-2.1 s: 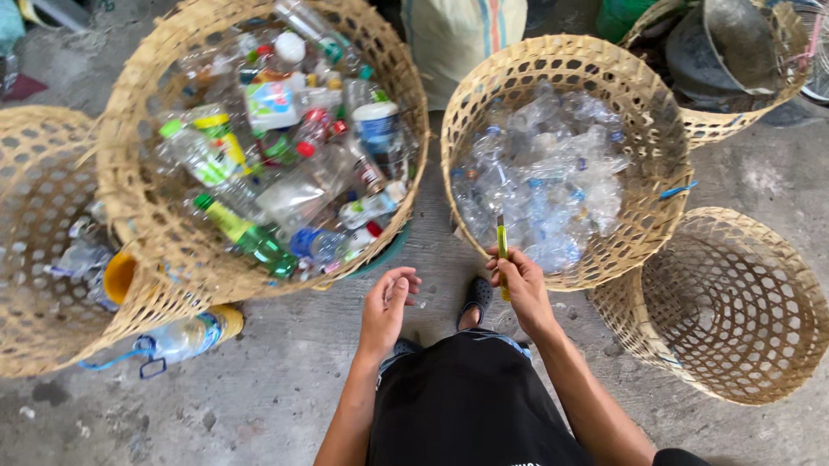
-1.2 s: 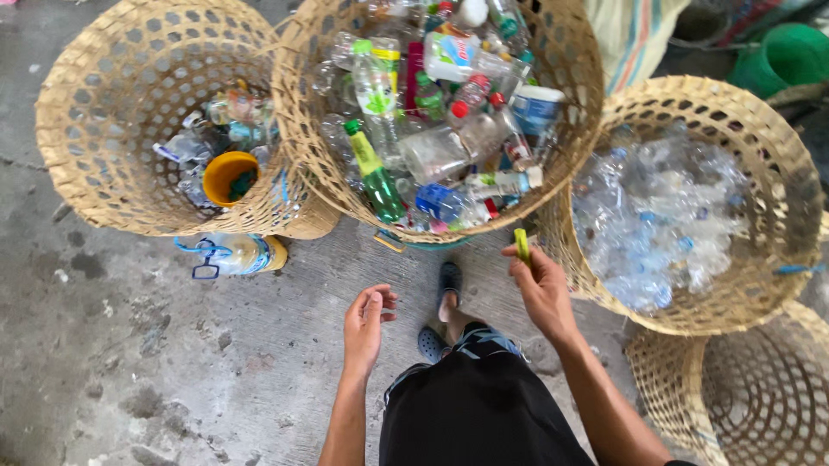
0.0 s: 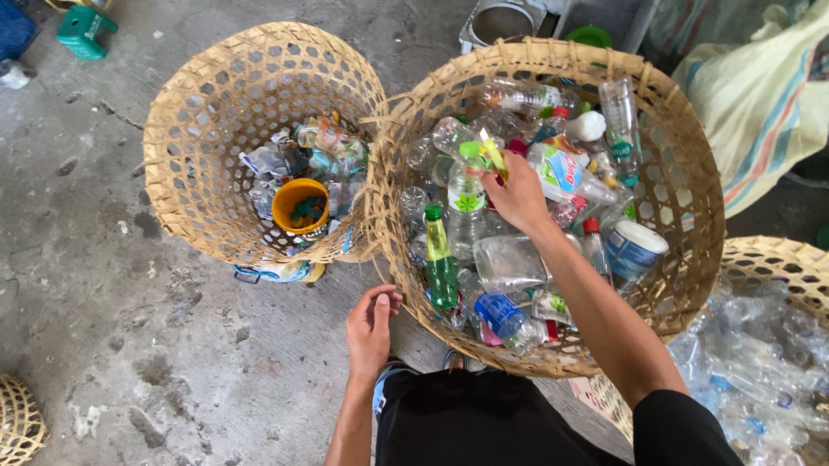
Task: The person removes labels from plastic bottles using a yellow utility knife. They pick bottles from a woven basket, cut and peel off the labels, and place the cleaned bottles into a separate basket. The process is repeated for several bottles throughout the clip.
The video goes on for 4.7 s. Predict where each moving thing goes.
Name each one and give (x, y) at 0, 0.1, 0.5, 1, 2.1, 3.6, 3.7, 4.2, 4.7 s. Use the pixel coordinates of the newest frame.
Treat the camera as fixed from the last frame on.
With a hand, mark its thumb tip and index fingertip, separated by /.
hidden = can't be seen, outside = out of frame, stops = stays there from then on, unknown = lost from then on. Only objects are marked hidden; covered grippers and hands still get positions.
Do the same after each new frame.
yellow utility knife: (495, 157) (488, 145) (473, 144) (528, 139) (297, 252) (335, 210) (333, 210) (282, 217) (252, 272)
clear plastic bottle with green and white Ades label: (466, 202) (465, 198) (467, 208) (488, 179) (292, 310) (212, 294) (207, 289) (214, 274) (231, 279)
light green bottle cap: (469, 150) (469, 150) (472, 157) (523, 137) (321, 253) hidden hidden hidden hidden
left hand: (384, 296)/(394, 289) (377, 293)/(388, 287) (373, 282)/(382, 276) (345, 287)/(356, 284) (198, 362)/(229, 342) (146, 326)/(188, 307) (141, 325)/(183, 305) (142, 316)/(175, 302) (170, 316)/(182, 304)
right hand: (483, 175)/(492, 164) (476, 165)/(486, 148) (461, 166)/(473, 148) (497, 147)/(521, 123) (274, 266)/(285, 263) (326, 223)/(333, 218) (326, 224)/(330, 221) (271, 228)/(271, 225) (242, 281)/(244, 280)

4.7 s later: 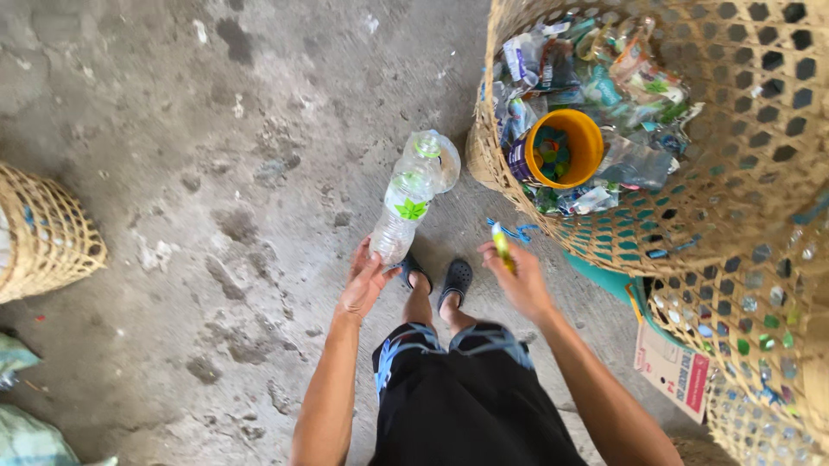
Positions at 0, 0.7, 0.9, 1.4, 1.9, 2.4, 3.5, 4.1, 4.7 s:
yellow utility knife: (503, 249) (470, 242) (473, 240) (465, 234) (470, 239) (470, 242) (493, 274) (503, 285) (506, 292)
clear plastic bottle with green and white Ades label: (407, 207) (394, 195) (386, 189) (388, 179) (390, 177) (390, 179) (392, 185) (395, 185) (412, 225)
left hand: (375, 254)/(376, 233) (383, 236)/(376, 224) (377, 229)/(370, 221) (379, 218)/(373, 212) (383, 212)/(375, 210) (382, 210)/(371, 209) (390, 202)/(369, 200) (387, 196)/(365, 197) (395, 263)/(392, 262)
right hand: (488, 256)/(482, 251) (459, 245)/(457, 245) (462, 243)/(461, 244) (455, 237)/(454, 238) (460, 241)/(457, 241) (460, 244)/(457, 246) (482, 275)/(480, 275) (494, 286)/(490, 285) (497, 292)/(493, 290)

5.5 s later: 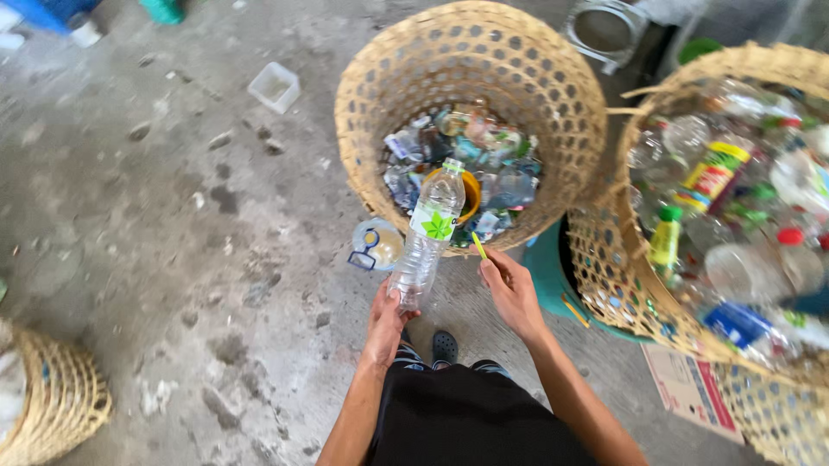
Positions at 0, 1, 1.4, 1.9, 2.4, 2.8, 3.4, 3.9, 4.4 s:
yellow utility knife: (482, 251) (483, 273) (460, 300) (494, 320) (512, 341) (500, 354) (524, 366) (498, 311) (495, 233)
clear plastic bottle with green and white Ades label: (429, 234) (448, 237) (443, 243) (462, 273) (482, 285) (493, 286) (488, 286) (458, 285) (452, 226)
left hand: (394, 289)/(402, 274) (395, 287)/(417, 274) (386, 285)/(414, 279) (398, 306)/(427, 304) (415, 319)/(442, 316) (420, 310)/(449, 313) (411, 292)/(444, 312) (380, 290)/(416, 311) (387, 254)/(422, 268)
right hand: (484, 263)/(474, 250) (471, 279)/(484, 266) (452, 309)/(466, 295) (484, 326)/(501, 309) (501, 345)/(520, 333) (490, 360)/(510, 349) (507, 352)/(521, 340) (468, 296)/(490, 272) (472, 226)/(469, 214)

